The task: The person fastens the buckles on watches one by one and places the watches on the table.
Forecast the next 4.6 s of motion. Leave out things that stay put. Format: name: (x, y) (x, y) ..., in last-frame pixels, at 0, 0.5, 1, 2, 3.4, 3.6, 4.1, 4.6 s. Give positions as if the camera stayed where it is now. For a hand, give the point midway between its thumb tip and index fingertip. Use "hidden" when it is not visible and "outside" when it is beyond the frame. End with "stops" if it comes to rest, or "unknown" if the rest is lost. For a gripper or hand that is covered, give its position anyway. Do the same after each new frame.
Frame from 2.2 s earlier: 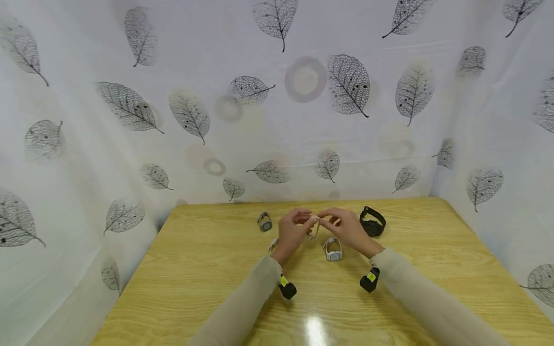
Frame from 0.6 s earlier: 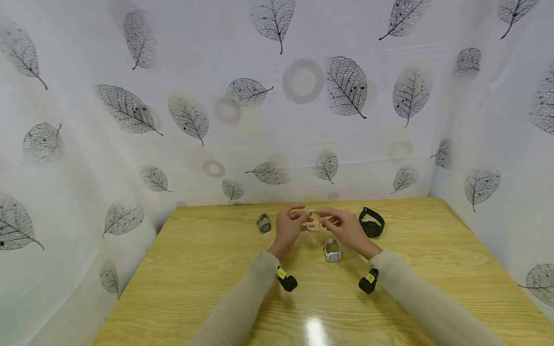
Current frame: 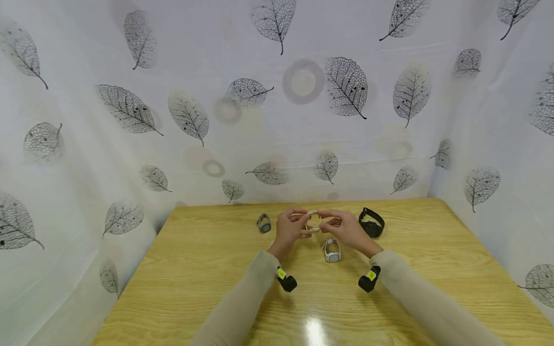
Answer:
left hand: (310, 214) (313, 221) (311, 219) (306, 214) (302, 211) (303, 207) (316, 203) (334, 205)
right hand: (318, 220) (320, 221) (318, 216) (312, 212) (313, 207) (319, 201) (343, 198) (374, 204)

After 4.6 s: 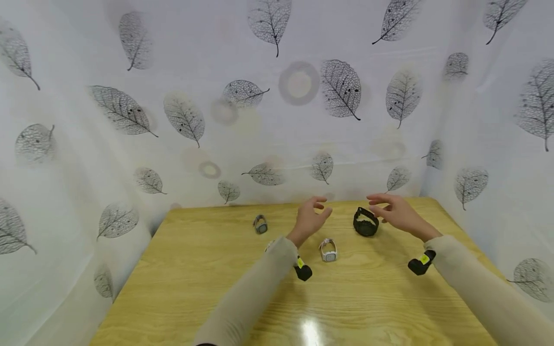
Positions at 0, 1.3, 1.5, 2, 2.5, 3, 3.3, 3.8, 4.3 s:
left hand: (330, 205) (354, 212) (355, 212) (356, 216) (359, 221) (359, 221) (359, 222) (359, 216) (358, 211)
right hand: (369, 203) (376, 212) (375, 213) (371, 217) (371, 218) (372, 219) (371, 218) (373, 212) (374, 210)

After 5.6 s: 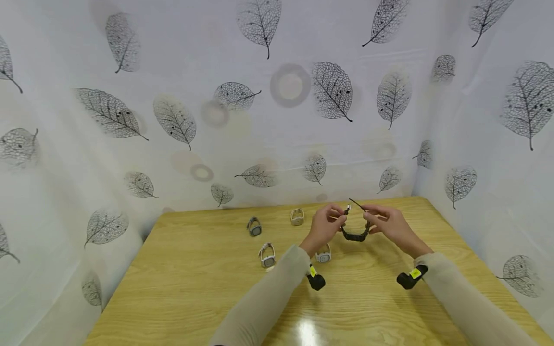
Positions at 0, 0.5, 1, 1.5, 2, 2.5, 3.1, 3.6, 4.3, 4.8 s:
large black watch: (355, 227) (354, 231) (353, 235) (351, 234) (351, 234) (348, 235) (348, 236) (345, 236) stops
right hand: (363, 210) (361, 214) (360, 218) (358, 220) (358, 222) (356, 222) (357, 223) (355, 224) stops

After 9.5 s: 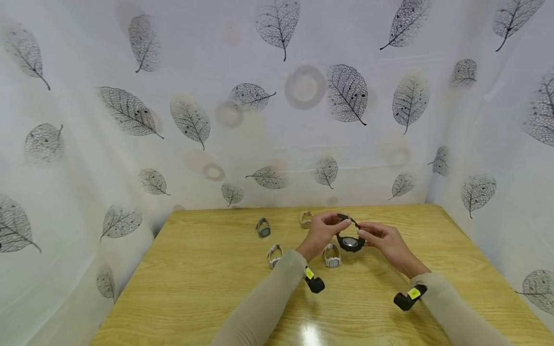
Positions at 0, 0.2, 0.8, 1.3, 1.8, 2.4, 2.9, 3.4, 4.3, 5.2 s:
left hand: (350, 221) (351, 221) (352, 221) (356, 226) (352, 223) (356, 227) (361, 230) stops
right hand: (358, 228) (359, 228) (362, 226) (358, 227) (358, 232) (358, 232) (358, 213) (345, 219) (361, 212) (361, 212)

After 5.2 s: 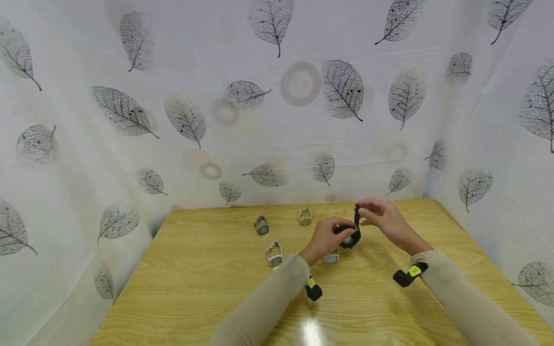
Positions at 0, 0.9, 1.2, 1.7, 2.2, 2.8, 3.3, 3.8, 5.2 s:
large black watch: (350, 233) (349, 234) (347, 233) (345, 233) (345, 234) (340, 234) stops
left hand: (355, 228) (352, 228) (350, 228) (341, 227) (337, 230) (335, 228) stops
right hand: (358, 208) (354, 214) (352, 217) (355, 214) (359, 213) (348, 221) (345, 223) stops

